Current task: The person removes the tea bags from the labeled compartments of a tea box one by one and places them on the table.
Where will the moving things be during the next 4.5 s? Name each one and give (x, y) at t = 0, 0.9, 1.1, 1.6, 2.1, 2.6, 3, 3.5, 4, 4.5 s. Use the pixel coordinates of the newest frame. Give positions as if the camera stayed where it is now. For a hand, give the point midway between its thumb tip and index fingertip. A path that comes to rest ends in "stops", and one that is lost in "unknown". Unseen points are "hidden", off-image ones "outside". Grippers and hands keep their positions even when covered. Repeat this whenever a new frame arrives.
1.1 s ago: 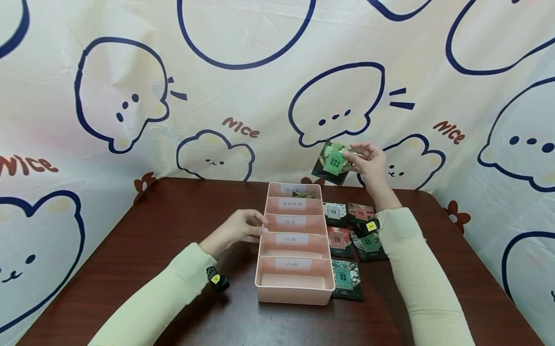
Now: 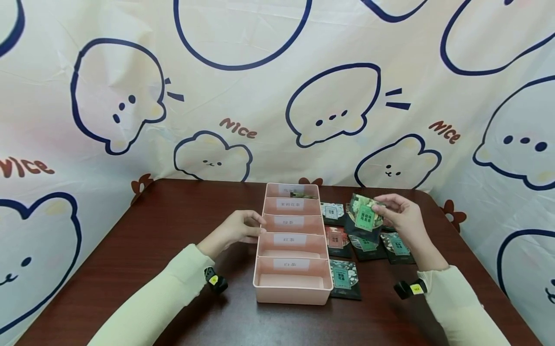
light green tea bag packet: (364, 217) (380, 273) (380, 275) (380, 279) (379, 280) (377, 281) stops
right hand: (368, 203) (372, 254) (372, 259) (370, 263) (368, 264) (370, 266) (370, 266) (370, 262) (368, 200) (324, 168)

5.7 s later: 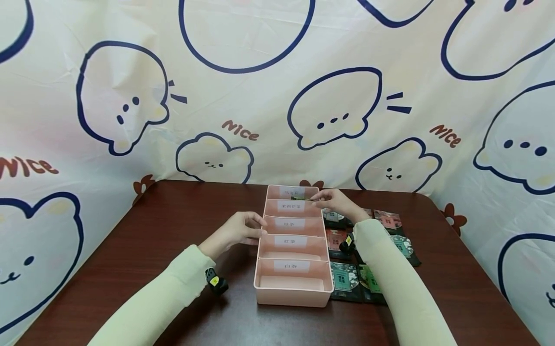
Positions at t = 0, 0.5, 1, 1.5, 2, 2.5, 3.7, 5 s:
light green tea bag packet: (299, 197) (299, 197) (303, 196) (310, 186) (331, 175) (365, 201) (412, 279) (410, 284)
right hand: (306, 202) (307, 203) (308, 201) (316, 184) (339, 168) (372, 188) (409, 262) (408, 269)

